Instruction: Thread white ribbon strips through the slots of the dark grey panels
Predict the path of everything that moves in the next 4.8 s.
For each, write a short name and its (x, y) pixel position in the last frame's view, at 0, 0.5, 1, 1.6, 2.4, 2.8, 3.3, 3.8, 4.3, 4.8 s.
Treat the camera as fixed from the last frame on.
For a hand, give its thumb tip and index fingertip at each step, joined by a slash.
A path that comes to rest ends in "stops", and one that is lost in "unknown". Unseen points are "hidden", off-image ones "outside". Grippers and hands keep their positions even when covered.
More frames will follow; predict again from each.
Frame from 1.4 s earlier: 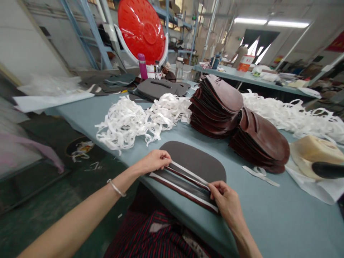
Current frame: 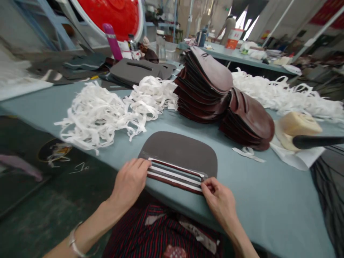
white ribbon strip: (175, 175) (175, 175) (171, 165) (168, 161) (167, 163) (166, 162) (180, 174) (177, 173) (173, 169) (177, 172)
left hand: (146, 169)/(151, 168) (156, 187)/(163, 172) (160, 174)/(165, 160) (154, 162)/(158, 154) (154, 162)/(156, 155) (154, 162)/(156, 155) (154, 162)/(157, 152) (154, 163)/(162, 156) (156, 165)/(164, 158) (179, 185)/(185, 175)
right hand: (204, 184)/(205, 190) (207, 185)/(206, 190) (189, 181)/(182, 174) (188, 165)/(185, 168) (185, 165)/(184, 169) (176, 163)/(178, 167) (160, 158)/(157, 155) (173, 167)/(167, 165) (192, 189)/(186, 181) (200, 196)/(193, 188)

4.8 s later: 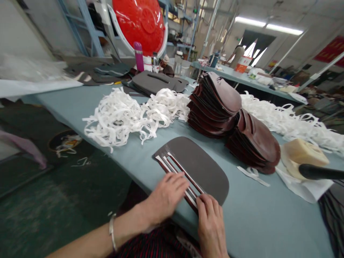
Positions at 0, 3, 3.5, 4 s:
right hand: (202, 209)/(196, 200) outside outside outside

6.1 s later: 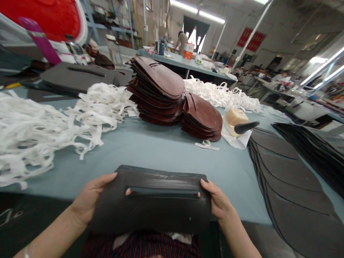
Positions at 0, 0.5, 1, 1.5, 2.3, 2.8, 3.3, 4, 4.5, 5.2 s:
dark grey slotted panel: (156, 202) (156, 184) (157, 201) (157, 201) (157, 201) (157, 201) (157, 201) (157, 201) (157, 201) (141, 199)
white ribbon strip: hidden hidden hidden (112, 128) (150, 192) (161, 169) (163, 167) (165, 166) (166, 166) (152, 165)
left hand: (121, 180)/(132, 181) (129, 178)/(135, 169) (106, 147)/(106, 139) (99, 125)/(108, 124) (129, 190)/(129, 194) (132, 164)/(132, 169) (133, 162)/(131, 168) (136, 162)/(130, 169) (137, 164)/(136, 163) (138, 169)/(139, 159)

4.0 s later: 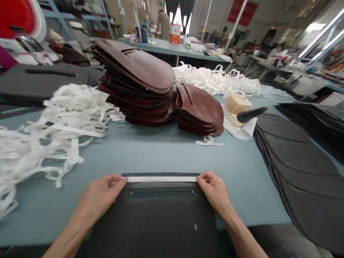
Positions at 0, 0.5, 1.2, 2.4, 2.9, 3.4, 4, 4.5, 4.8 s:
dark grey slotted panel: (157, 219) (157, 219) (141, 223) (152, 231) (145, 230) (152, 226) stops
white ribbon strip: (162, 179) (165, 180) (126, 199) (130, 207) (126, 209) (150, 197) stops
white ribbon strip: hidden hidden hidden hidden hidden hidden (24, 184) (122, 180) (133, 194)
left hand: (127, 178)/(121, 186) (128, 180)/(126, 178) (128, 189)/(129, 175) (122, 188)/(129, 172) (124, 189)/(133, 175) (54, 192)/(56, 186) (18, 201)/(7, 186) (44, 186)/(54, 172) (118, 198)/(125, 183)
right hand: (199, 177)/(200, 184) (199, 179)/(201, 182) (169, 182)/(171, 181) (190, 192)/(178, 189) (175, 191)/(169, 185) unknown

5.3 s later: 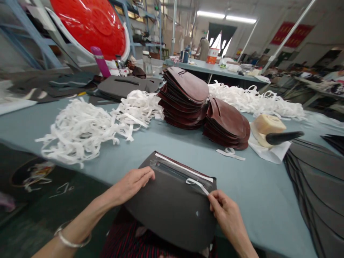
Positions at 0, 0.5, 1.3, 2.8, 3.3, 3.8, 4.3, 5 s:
dark grey slotted panel: (172, 202) (172, 202) (172, 202) (172, 202) (172, 202) (169, 195) (164, 193) (158, 187)
white ribbon strip: (184, 167) (184, 167) (184, 167) (184, 167) (184, 167) (174, 166) (172, 162) (166, 161)
white ribbon strip: (198, 183) (190, 196) (178, 180) (178, 178) (175, 176) (170, 173) (169, 169) (163, 168)
left hand: (153, 173)/(153, 181) (183, 198)/(183, 200) (152, 166)/(153, 170) (164, 190)/(169, 174) (173, 195)/(176, 176) (159, 173)/(161, 165) (150, 155)/(149, 144) (145, 162)/(149, 154)
right hand: (210, 194)/(210, 205) (200, 197)/(202, 209) (201, 192)/(203, 198) (207, 192)/(206, 196) (201, 192)/(195, 188) (183, 179)/(178, 184) (178, 174)/(178, 175) (157, 158)/(152, 159)

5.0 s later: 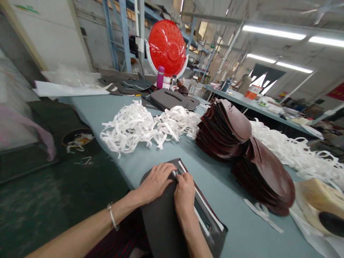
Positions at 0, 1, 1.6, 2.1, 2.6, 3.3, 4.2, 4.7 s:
dark grey slotted panel: (175, 215) (176, 222) (178, 222) (178, 225) (178, 225) (172, 227) (172, 227) (171, 230)
white ribbon strip: (200, 196) (201, 197) (198, 192) (200, 195) (200, 197) (190, 184) (206, 227) (205, 227)
white ribbon strip: (185, 195) (188, 200) (190, 200) (193, 206) (193, 210) (181, 194) (180, 191) (179, 191)
left hand: (171, 179)/(177, 173) (172, 183)/(179, 181) (173, 183)/(179, 182) (182, 202)/(189, 199) (190, 220)/(194, 213) (178, 177)/(181, 178) (179, 178)/(179, 180) (176, 175)/(178, 170)
right hand: (182, 180)/(176, 178) (187, 195)/(182, 188) (202, 234)/(198, 221) (210, 249)/(202, 232) (206, 249)/(200, 233) (188, 199)/(184, 192) (184, 195)/(182, 190) (184, 195)/(182, 190)

